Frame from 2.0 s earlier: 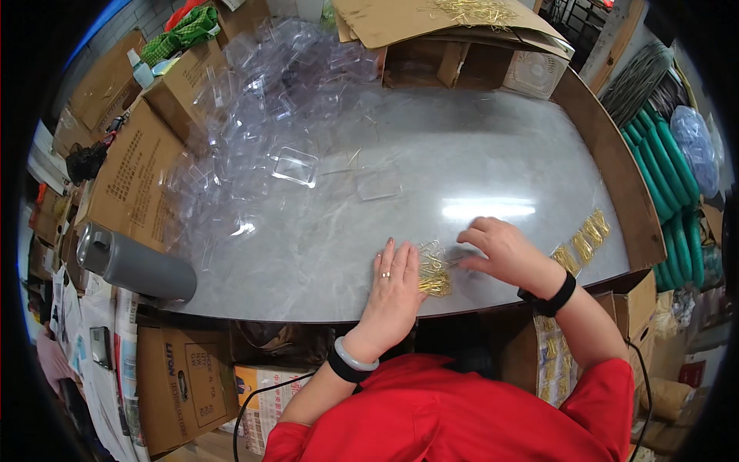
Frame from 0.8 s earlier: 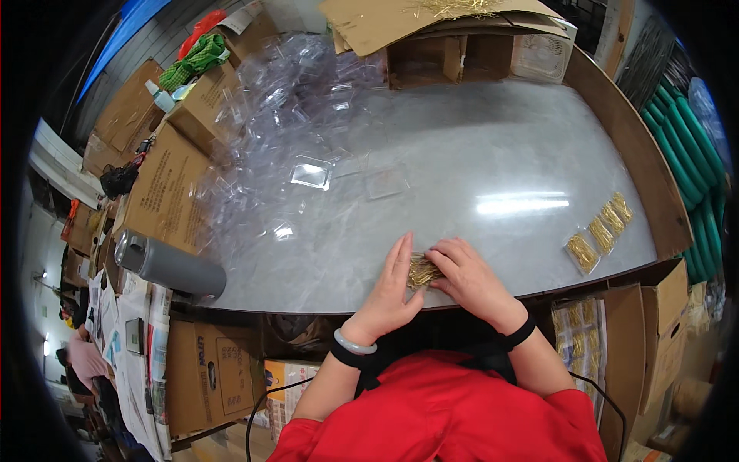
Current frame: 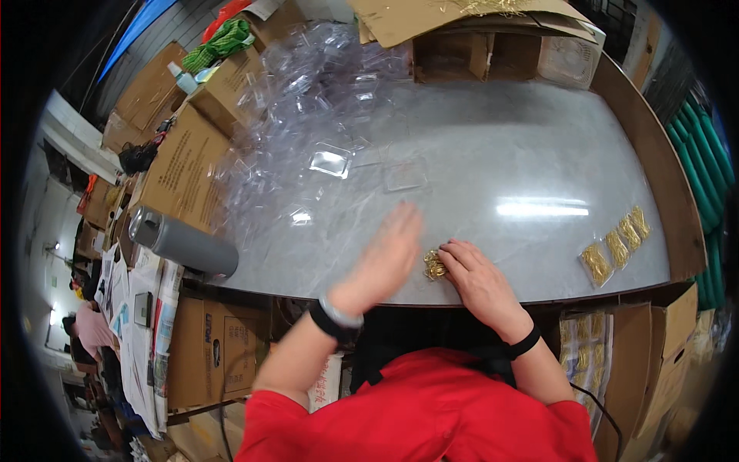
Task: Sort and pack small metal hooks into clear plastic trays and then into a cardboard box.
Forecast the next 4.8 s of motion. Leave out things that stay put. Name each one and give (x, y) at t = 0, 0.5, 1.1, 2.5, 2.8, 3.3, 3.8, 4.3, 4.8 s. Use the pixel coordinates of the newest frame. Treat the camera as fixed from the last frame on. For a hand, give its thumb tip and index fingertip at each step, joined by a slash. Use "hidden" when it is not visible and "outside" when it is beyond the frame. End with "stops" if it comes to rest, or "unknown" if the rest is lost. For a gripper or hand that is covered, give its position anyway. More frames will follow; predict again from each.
bunch of gold hooks: (435, 264) (438, 266) (437, 267) (426, 279) (433, 278) (432, 274) (430, 273) (428, 271) (425, 270)
clear plastic tray: (405, 176) (408, 162) (424, 339) (425, 277) (433, 278) (432, 274) (430, 273) (428, 270) (425, 269)
left hand: (415, 250)/(415, 210) (414, 176)/(407, 140) (395, 326)/(424, 333) (430, 287)/(410, 246) (435, 295)/(420, 251) (433, 293)/(419, 251) unknown
right hand: (455, 273)/(444, 252) (451, 277)/(447, 257) (455, 277)/(447, 259) (433, 287)/(419, 259) (457, 305)/(456, 266) (460, 276)/(459, 253) (454, 277)/(448, 258) (428, 296)/(443, 254) (434, 275)/(436, 246)

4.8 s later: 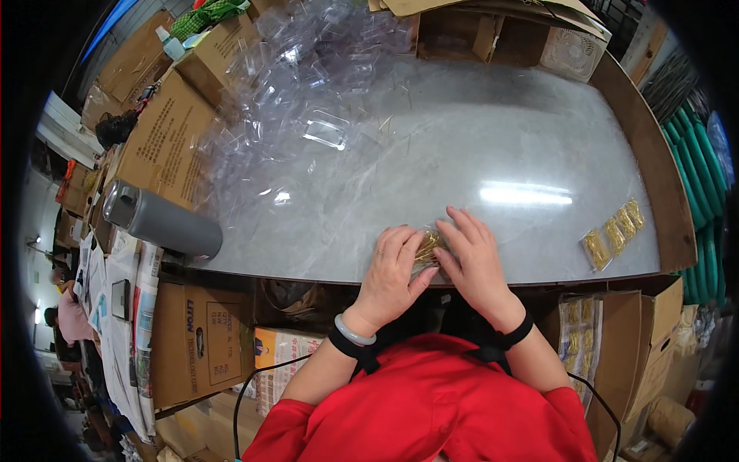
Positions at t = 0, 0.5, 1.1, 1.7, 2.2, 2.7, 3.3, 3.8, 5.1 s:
bunch of gold hooks: (428, 247) (427, 252) (381, 228) stops
clear plastic tray: (428, 246) (427, 252) (381, 229) stops
small bunch of gold hooks: hidden hidden hidden (405, 141) (407, 149) (425, 158) (431, 175) (431, 175) hidden
empty clear plastic tray: (327, 131) (327, 131) (327, 131) (327, 131) (327, 131) (327, 131) (372, 153) (385, 161) hidden
left hand: (429, 269)/(420, 230) (429, 273)/(421, 232) (388, 267)/(367, 231) (391, 268)/(369, 234) (390, 264)/(370, 235) (390, 262)/(368, 235) (401, 264)/(376, 242) (402, 264)/(377, 242) (389, 256)/(369, 228)
right hand: (437, 253)/(439, 222) (426, 272)/(434, 222) (497, 89)/(509, 78) (441, 127)/(433, 112) (448, 173)/(420, 139) (398, 129)/(386, 105) (401, 133)/(381, 127) (365, 132)/(349, 117) unknown

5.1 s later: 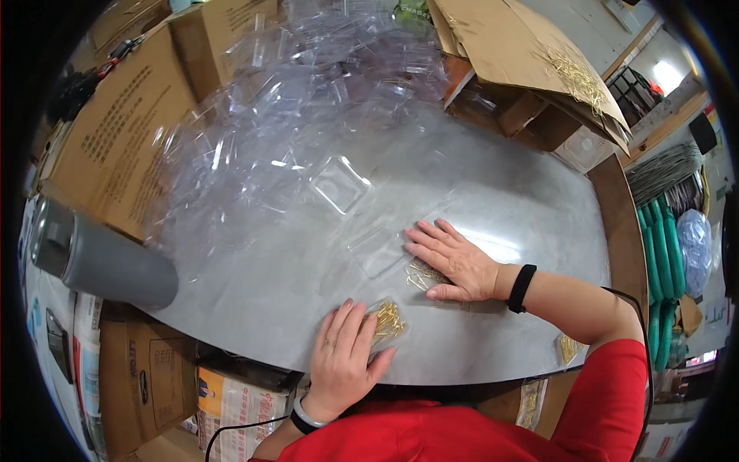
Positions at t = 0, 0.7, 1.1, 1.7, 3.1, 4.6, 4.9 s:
small bunch of gold hooks: hidden (470, 334) (469, 335) (473, 345) (468, 350) stops
left hand: (385, 348)/(370, 318) (382, 337)/(359, 304) (439, 368)/(441, 328) (448, 355)/(467, 329) (451, 360)/(470, 322) (435, 361)/(453, 332) (446, 358)/(466, 335)

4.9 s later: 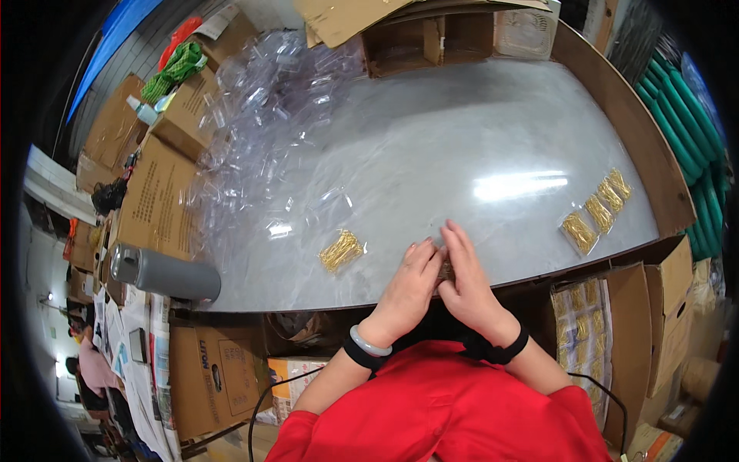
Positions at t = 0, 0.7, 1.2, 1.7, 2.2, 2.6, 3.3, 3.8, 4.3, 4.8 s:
small bunch of gold hooks: (445, 266) (430, 268) (415, 272) (414, 268) (418, 267) (420, 266) (447, 268) (440, 267) (434, 266) (427, 265)
left hand: (436, 279)/(444, 249) (421, 278)/(426, 240) (417, 290)/(406, 251) (404, 280)/(399, 279) (400, 282)/(394, 277) (432, 308)/(399, 272) (431, 276)/(439, 247) (426, 279)/(432, 258) (432, 275)/(431, 236) (322, 287)/(320, 281)
right hand: (449, 275)/(444, 229) (433, 279)/(437, 242) (437, 276)/(428, 257) (436, 277)/(427, 261) (436, 274)/(430, 259) (440, 277)/(431, 258) (465, 284)/(455, 249) (446, 276)/(438, 257) (447, 270)/(441, 244) (445, 272)/(437, 257)

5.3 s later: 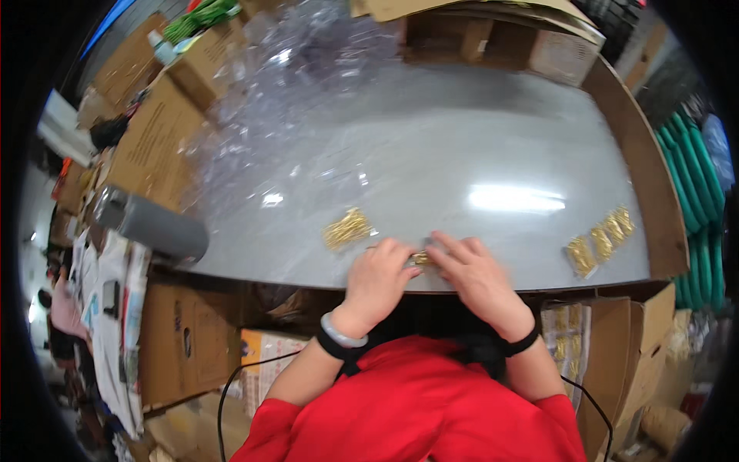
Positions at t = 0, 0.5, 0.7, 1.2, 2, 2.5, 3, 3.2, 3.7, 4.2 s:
bunch of gold hooks: (346, 229) (346, 229) (347, 228) (392, 330) (407, 277) (420, 262) (425, 262) (424, 263) (419, 262) (399, 241)
clear plastic tray: (348, 230) (348, 230) (348, 229) (393, 329) (407, 276) (422, 261) (425, 261) (424, 263) (419, 262) (399, 241)
left hand: (414, 271)/(409, 255) (303, 250)/(303, 253) (316, 239)/(313, 244) (362, 317)/(367, 324) (389, 273)/(389, 273) (416, 282)/(411, 242) (415, 283)/(416, 249) (413, 281)/(414, 247) (412, 278)/(412, 247) (392, 266)/(388, 234)
right hand: (446, 270)/(434, 250) (444, 271)/(437, 255) (446, 268)/(443, 256) (443, 269)/(440, 258) (425, 288)/(421, 277) (422, 299)/(434, 257) (428, 276)/(441, 236) (422, 286)/(438, 238) (418, 291)/(431, 242) (536, 40)/(534, 37)

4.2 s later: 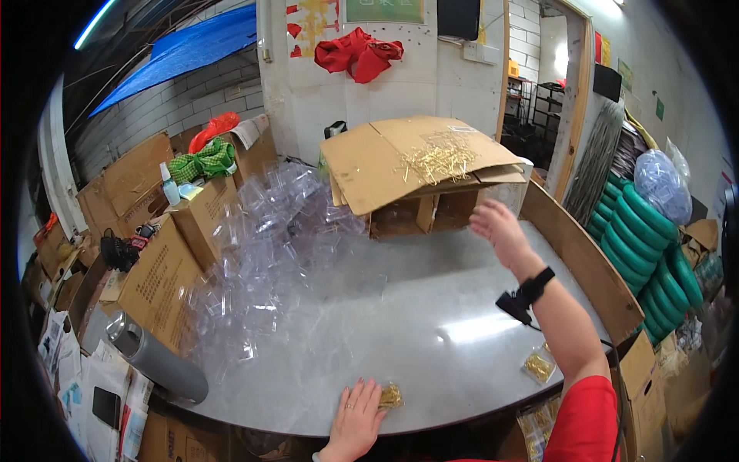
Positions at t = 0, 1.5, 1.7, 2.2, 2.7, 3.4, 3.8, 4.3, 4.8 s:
flat cardboard sheet: (418, 156) (418, 156) (416, 158) (435, 159) (452, 182) (460, 157) (524, 175) (558, 270) (610, 309)
right hand: (480, 209)/(479, 202) (446, 225)/(453, 207) (443, 167)/(445, 168) (464, 188)/(471, 184) (482, 222)/(483, 218) (514, 201)/(516, 195) (616, 193)/(603, 184) (660, 203)/(648, 212) (684, 239)/(678, 245)

